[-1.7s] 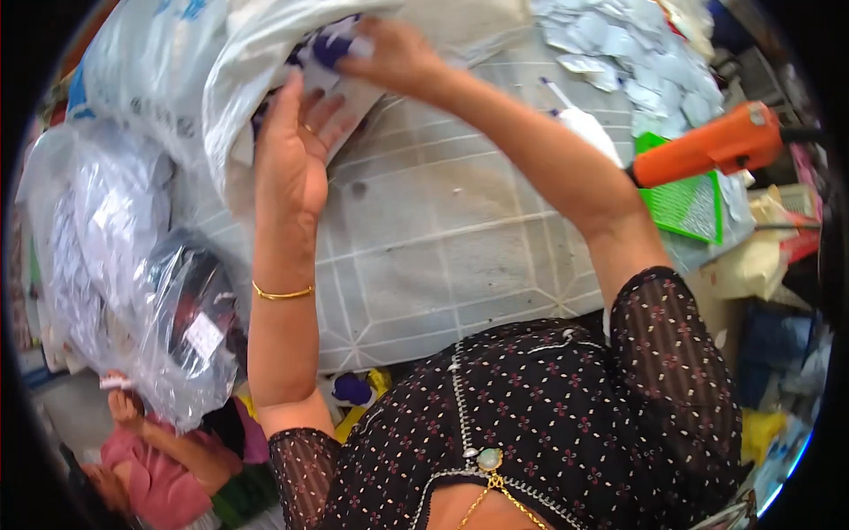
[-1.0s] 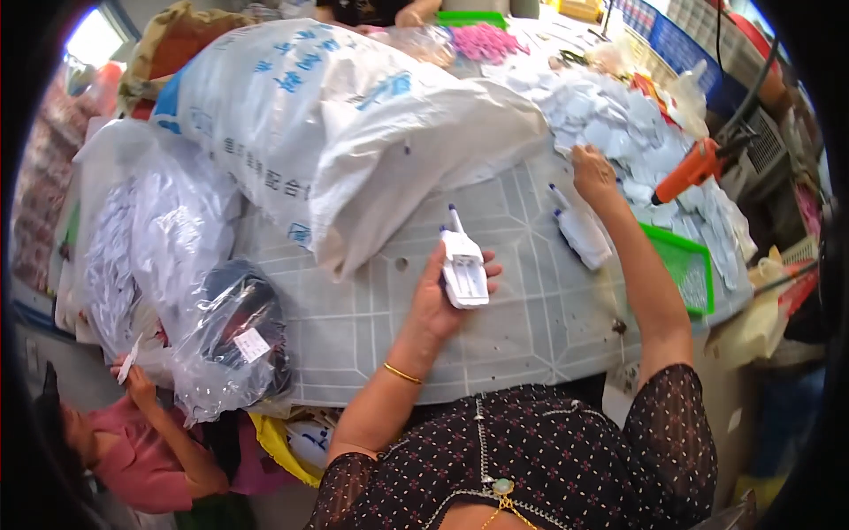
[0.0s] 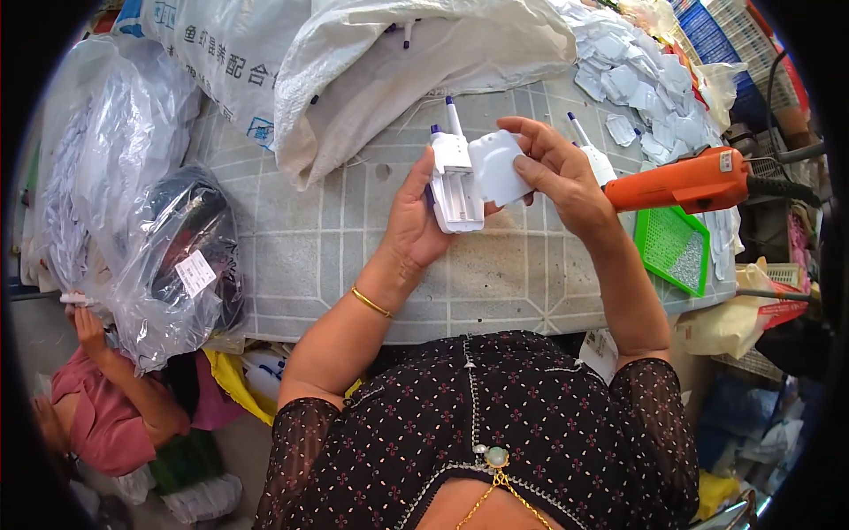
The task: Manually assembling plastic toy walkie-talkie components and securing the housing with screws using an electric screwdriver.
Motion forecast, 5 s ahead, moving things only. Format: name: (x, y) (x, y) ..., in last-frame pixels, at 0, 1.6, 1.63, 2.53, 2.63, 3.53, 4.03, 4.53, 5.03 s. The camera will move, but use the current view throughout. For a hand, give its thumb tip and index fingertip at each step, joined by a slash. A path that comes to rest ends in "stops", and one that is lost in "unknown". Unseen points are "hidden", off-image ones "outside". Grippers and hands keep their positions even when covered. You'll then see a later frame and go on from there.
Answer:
white and purple toy walkie-talkie: (455, 183) (450, 188) (451, 189) (464, 188) (463, 190) (507, 178) (580, 166) (536, 137) (534, 158)
white plastic battery cover: (499, 167) (470, 214) (470, 214) (465, 211) (462, 214) (478, 200) (569, 179) hidden hidden
left hand: (425, 145)/(468, 144) (413, 148)/(470, 146) (412, 147)/(469, 146) (423, 149)/(476, 155) (422, 151)/(475, 156) (484, 191)/(475, 168) (476, 190)/(448, 154) (476, 189)/(462, 166) (477, 189)/(464, 165)
right hand: (516, 162)/(502, 128) (483, 252)/(487, 204) (481, 252)/(487, 201) (480, 251)/(475, 198) (478, 255)/(472, 204) (493, 216)/(493, 170) (570, 189)/(587, 162) (532, 163)/(540, 138) (522, 171)/(538, 139)

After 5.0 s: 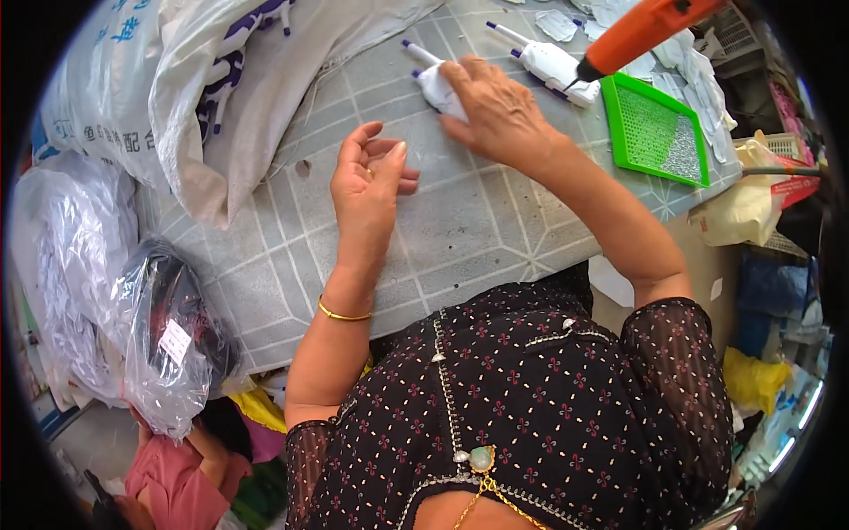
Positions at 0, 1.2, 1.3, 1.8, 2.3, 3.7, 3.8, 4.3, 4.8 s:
white and purple toy walkie-talkie: (447, 90) (524, 78) stops
white and purple toy walkie-talkie: hidden (272, 48) (308, 79) (377, 135) (342, 131) (349, 135) (354, 131) (343, 146) (347, 156)
white plastic battery cover: hidden hidden hidden hidden outside outside (405, 41) (364, 109) (384, 123)
left hand: (404, 147)/(385, 126) (324, 145)/(345, 131) (297, 129)/(350, 109) (329, 137)/(399, 104) (309, 148)/(373, 105) (325, 138)/(372, 109) (336, 133)/(377, 105) (336, 143)/(362, 101) (347, 152)/(379, 103)
right hand: (456, 106)/(462, 65) (362, 25)/(388, 33) (422, 36)/(459, 50) outside outside outside (439, 24)/(434, 9) (411, 158)/(408, 131) (430, 165)/(426, 121)

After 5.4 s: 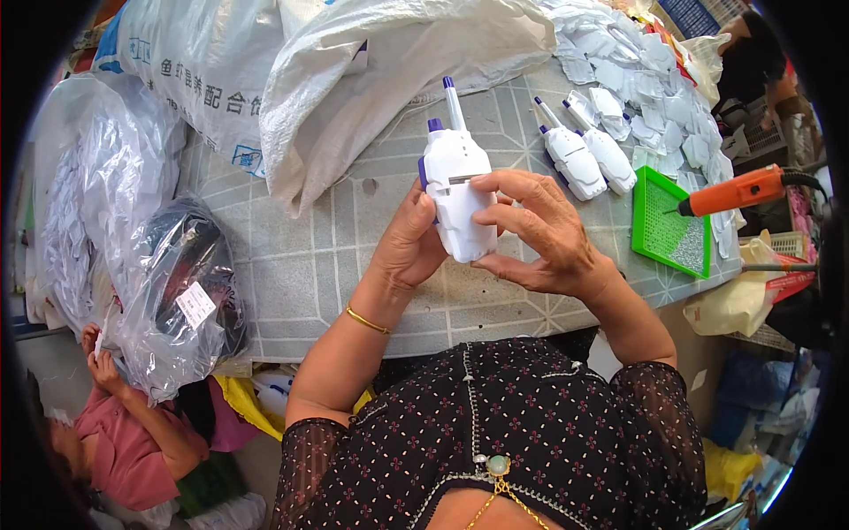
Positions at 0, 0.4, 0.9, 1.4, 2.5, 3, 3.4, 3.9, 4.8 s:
white and purple toy walkie-talkie: (458, 193) (463, 194) (469, 172) (504, 165) (512, 150) stops
white and purple toy walkie-talkie: hidden hidden hidden hidden (421, 158) (424, 186) (424, 184) (428, 182) (434, 188)
white plastic battery cover: (464, 221) (469, 217) (476, 189) (511, 179) hidden (519, 164) stops
white plastic battery cover: hidden hidden hidden hidden hidden hidden hidden (438, 179) (436, 212)
left hand: (424, 192)/(462, 163) (432, 194)/(467, 164) (476, 203)/(474, 176) (450, 186)/(426, 158) (388, 157)/(419, 148) (380, 151)/(438, 143) (379, 153)/(441, 143) (381, 157)/(425, 143) (394, 159)/(449, 146)
right hand: (488, 257)/(483, 216) (490, 256)/(485, 209) (491, 238)/(489, 163) (513, 165)/(517, 134) (423, 174)/(427, 133) (568, 51)/(584, 43) (580, 67)/(589, 59) (461, 203)/(446, 172) (467, 246)/(452, 204)

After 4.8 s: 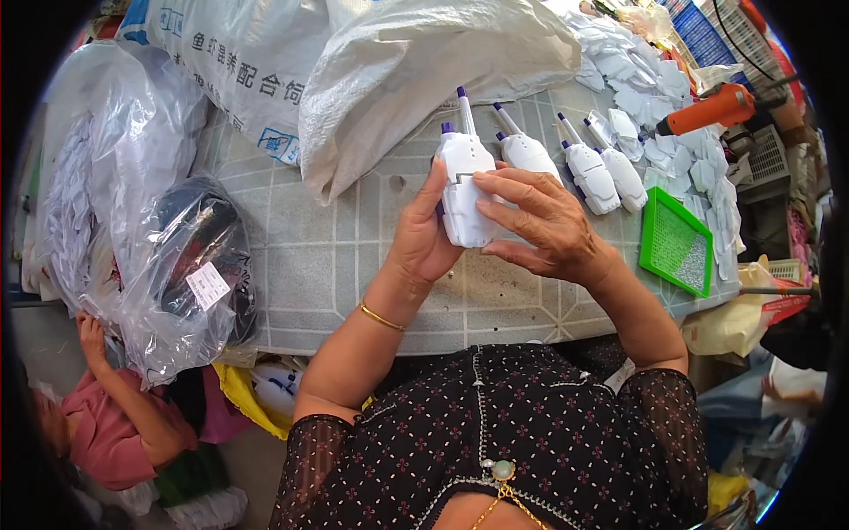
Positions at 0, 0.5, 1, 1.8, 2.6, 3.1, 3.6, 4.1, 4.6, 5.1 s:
white and purple toy walkie-talkie: (466, 189) (463, 187) (460, 184) (476, 202) (490, 193) stops
white and purple toy walkie-talkie: hidden hidden hidden hidden hidden (412, 94) (422, 171) (447, 188) (477, 214) (502, 295)
white plastic battery cover: (468, 212) (465, 209) (465, 206) (478, 220) (493, 203) stops
white plastic battery cover: hidden hidden hidden hidden hidden hidden hidden hidden (495, 196) (502, 314)
left hand: (431, 157)/(483, 151) (420, 155)/(477, 145) (420, 155)/(472, 144) (485, 197)/(464, 175) (366, 113)/(277, 77) (388, 131)/(380, 109) (360, 148)/(409, 133) (401, 152)/(462, 153) (441, 194)/(454, 164) (461, 267)/(485, 241)
right hand: (494, 248)/(487, 206) (488, 244)/(484, 209) (488, 239)/(480, 207) (489, 251)/(489, 177) (332, 71)/(344, 53) (418, 92)/(419, 93) (606, 77)/(612, 74) (656, 87)/(656, 75) (523, 228)/(517, 172) (516, 349)/(526, 309)

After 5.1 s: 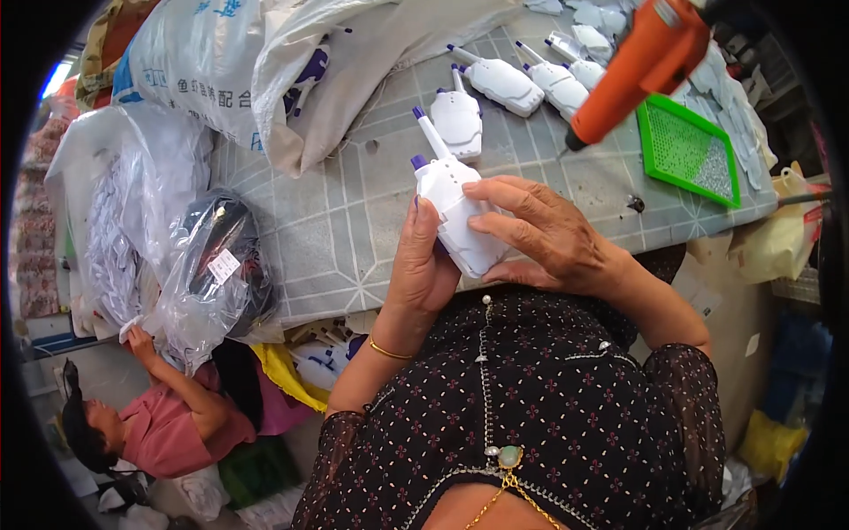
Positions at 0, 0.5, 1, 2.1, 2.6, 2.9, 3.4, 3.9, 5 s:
white and purple toy walkie-talkie: (456, 122) (456, 122) (456, 122) (463, 84) hidden hidden hidden hidden (479, 93)
white and purple toy walkie-talkie: (462, 216) (468, 222) (466, 216) (403, 141) (424, 120) stops
white plastic battery cover: (472, 238) (479, 244) (477, 239) (409, 155) (426, 132) stops
left hand: (413, 196)/(447, 174) (417, 201)/(465, 179) (412, 195)/(470, 172) (409, 131)/(387, 131) (429, 106)/(397, 108) (416, 107)/(387, 112) (421, 110)/(394, 111) (411, 107)/(394, 112) (400, 183)/(456, 166)
right hand: (496, 273)/(478, 221) (501, 284)/(501, 239) (493, 284)/(498, 244) (464, 129)/(448, 120) (313, 78)/(297, 69) (322, 85)/(288, 80) (304, 58)/(292, 48) (315, 87)/(291, 81) (653, 124)/(650, 119)

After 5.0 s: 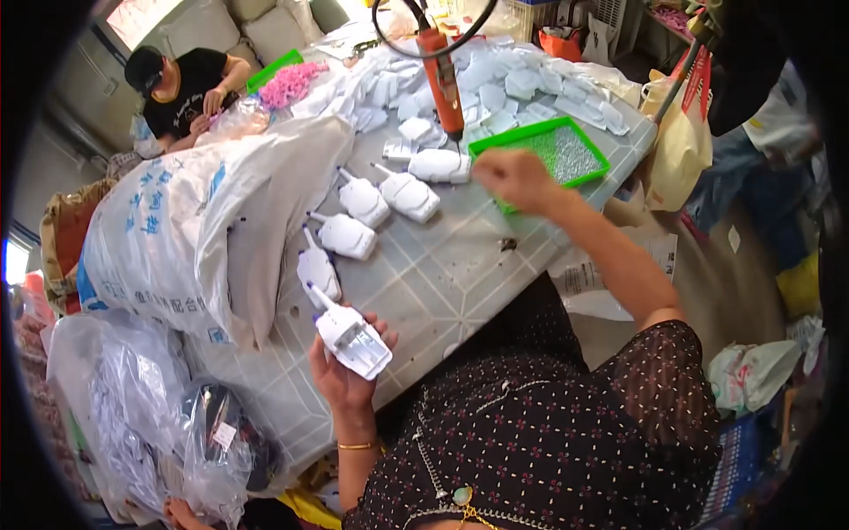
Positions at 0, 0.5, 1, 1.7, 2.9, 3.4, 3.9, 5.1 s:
white and purple toy walkie-talkie: (353, 341) (358, 343) (347, 343) (358, 327) (351, 336) (350, 339) (351, 338) (305, 323)
white plastic battery cover: hidden hidden (524, 147) (352, 336) (358, 347) (362, 350) (362, 348) (311, 333)
left hand: (313, 332)/(348, 302) (321, 336)/(358, 308) (311, 335)/(352, 305) (333, 340)/(345, 310) (330, 348)/(344, 314) (331, 354)/(343, 315) (332, 351)/(348, 314) (309, 341)/(291, 333)
right hand: (478, 173)/(476, 169) (477, 107)/(476, 98) (543, 136)/(537, 129) (385, 350)/(364, 339) (391, 357)/(354, 337) (397, 357)/(355, 342) (401, 358)/(357, 338) (270, 270)/(266, 265)

